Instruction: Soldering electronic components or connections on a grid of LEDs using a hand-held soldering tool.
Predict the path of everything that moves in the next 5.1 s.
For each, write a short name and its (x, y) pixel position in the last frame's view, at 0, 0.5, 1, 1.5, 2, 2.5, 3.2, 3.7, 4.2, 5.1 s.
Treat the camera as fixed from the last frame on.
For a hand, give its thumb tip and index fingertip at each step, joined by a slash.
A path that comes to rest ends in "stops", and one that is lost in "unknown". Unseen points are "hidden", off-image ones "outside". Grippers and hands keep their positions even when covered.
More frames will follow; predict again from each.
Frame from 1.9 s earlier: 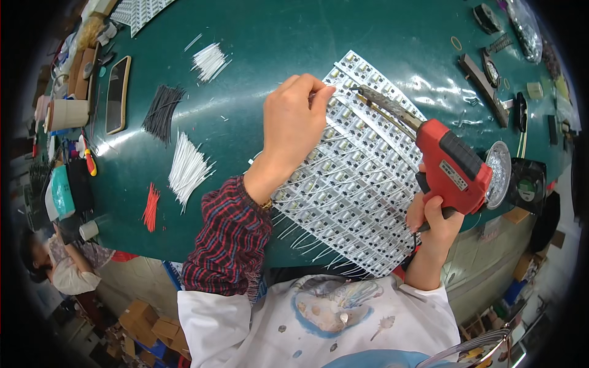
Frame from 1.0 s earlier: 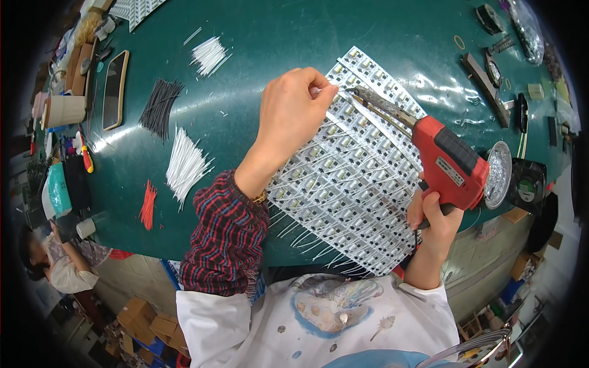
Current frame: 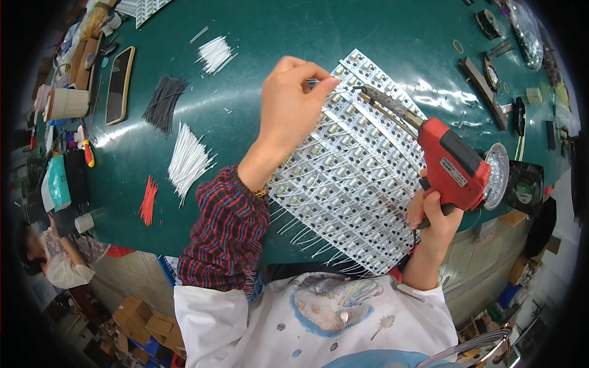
red soldering gun: (445, 159) (458, 177) (446, 165) (441, 166) (451, 172) (446, 172) (450, 174) (458, 181) (461, 189) (458, 185)
small bunch of short white wires: (339, 81) (351, 97) (349, 99) (349, 99) (348, 97) (353, 100) (355, 100) (357, 92) (364, 110) (364, 110)
left hand: (331, 81)/(325, 76) (344, 98)/(337, 99) (343, 101)/(335, 104) (343, 101)/(334, 103) (342, 99)/(335, 103) (348, 103)/(337, 101) (348, 103)/(337, 102) (348, 93)/(344, 89) (358, 112)/(349, 113) (359, 113)/(349, 113)
right hand: (435, 189)/(426, 170) (447, 209)/(440, 179) (439, 199)/(428, 178) (424, 200)/(430, 178) (433, 205)/(434, 187) (441, 203)/(431, 180) (439, 202)/(431, 184) (449, 208)/(442, 180) (452, 221)/(445, 188) (448, 215)/(439, 188)

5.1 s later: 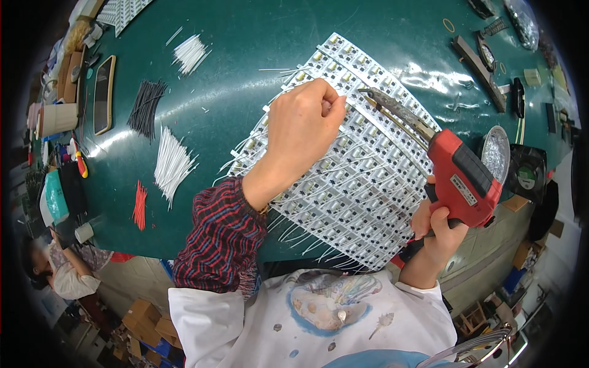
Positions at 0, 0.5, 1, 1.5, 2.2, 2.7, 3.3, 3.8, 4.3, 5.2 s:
red soldering gun: (455, 173) (463, 181) (450, 175) (446, 176) (451, 175) (448, 176) (458, 185) (469, 197) (473, 210) (460, 187)
small bunch of short white wires: hidden hidden hidden hidden hidden hidden hidden (195, 47) (239, 47) (354, 104)
left hand: (342, 100)/(331, 101) (340, 93)/(333, 93) (340, 101)/(332, 103) (341, 100)/(332, 104) (343, 99)/(332, 101) (344, 100)/(331, 100) (341, 101)/(330, 98) (189, 65)/(184, 62) (233, 52)/(228, 56) (350, 110)/(340, 116)
right hand: (445, 207)/(434, 176) (454, 215)/(445, 179) (444, 210)/(431, 184) (437, 207)/(429, 189) (442, 206)/(431, 188) (441, 206)/(431, 189) (447, 216)/(440, 183) (456, 228)/(452, 196) (459, 237)/(455, 207) (452, 219)/(442, 186)

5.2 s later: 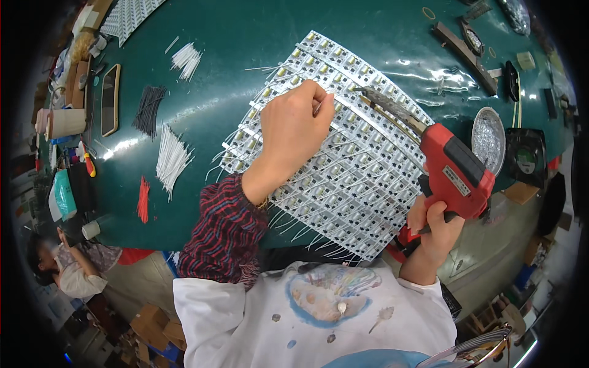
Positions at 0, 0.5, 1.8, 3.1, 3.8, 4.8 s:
red soldering gun: (447, 167) (438, 160) (449, 172) (441, 169) stops
right hand: (439, 200)/(431, 169) (426, 194)/(425, 176) (444, 206)/(434, 171) (432, 199)/(424, 182) (434, 198)/(426, 178) (424, 200)/(425, 176)

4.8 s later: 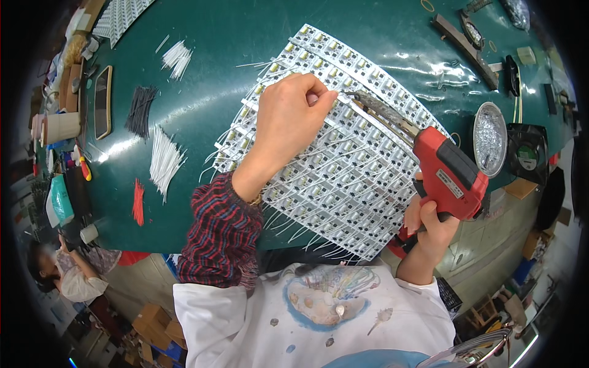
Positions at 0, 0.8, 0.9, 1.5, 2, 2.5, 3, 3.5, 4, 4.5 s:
red soldering gun: (441, 168) (484, 211) (505, 239) (496, 218) (449, 183) (443, 180) (444, 179) (452, 185) (456, 189) (447, 185)
small bunch of short white wires: (340, 93) (333, 92) (333, 93) (355, 103) (350, 102) (348, 102) (349, 102) (348, 102) (351, 103) (352, 105)
left hand: (332, 96)/(320, 101) (329, 95)/(317, 97) (331, 93)/(320, 94) (347, 102)/(341, 103) (346, 104)/(334, 107) stops
right hand: (425, 199)/(425, 174) (461, 238)/(467, 207) (477, 259)/(484, 224) (476, 246)/(476, 204) (444, 219)/(433, 184) (432, 211)/(432, 183) (434, 210)/(428, 186) (441, 217)/(432, 183) (448, 224)/(436, 188) (437, 216)/(428, 192)

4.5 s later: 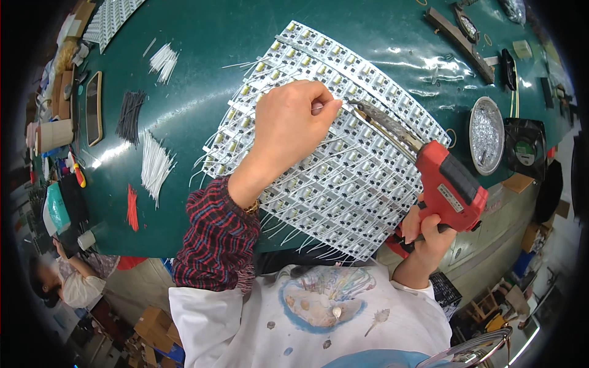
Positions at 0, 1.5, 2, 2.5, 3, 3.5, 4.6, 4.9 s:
red soldering gun: (443, 182) (451, 191) (461, 206) (446, 192) (450, 197) (459, 200) (444, 196) (440, 199)
small bunch of short white wires: (342, 102) (341, 99) (352, 110) (349, 114) (350, 113) (339, 116) (354, 113) (354, 112)
left hand: (336, 104)/(326, 108) (334, 99)/(326, 99) (345, 113)/(338, 114) (344, 116)/(336, 123) (345, 116)/(336, 120) (337, 119)/(333, 115) (351, 114)/(341, 112) (351, 114)/(342, 113)
right hand: (433, 215)/(424, 190) (440, 225)/(431, 188) (450, 244)/(436, 199) (436, 226)/(424, 197) (437, 231)/(428, 193) (448, 234)/(434, 194) (436, 231)/(423, 201) (427, 229)/(419, 206)

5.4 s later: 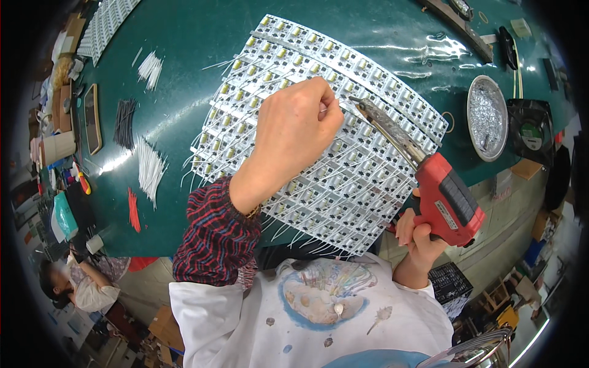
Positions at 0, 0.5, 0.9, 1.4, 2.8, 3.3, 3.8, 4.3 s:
red soldering gun: (441, 193) (437, 190) (451, 186) (461, 186) hidden (462, 198) (453, 201) (448, 196)
small bunch of short white wires: hidden hidden hidden (156, 59) (163, 65) (298, 89) (346, 104) (350, 110)
left hand: (334, 103)/(325, 102) (335, 104)/(325, 103) (319, 94)/(312, 93) (157, 76)/(155, 78) (161, 69)/(151, 74) (289, 92)/(284, 93) (340, 111)/(328, 117) (342, 118)/(332, 123)
right hand: (424, 228)/(420, 189) (422, 223)/(417, 195) (433, 220)/(427, 185) (445, 220)/(437, 186) unknown

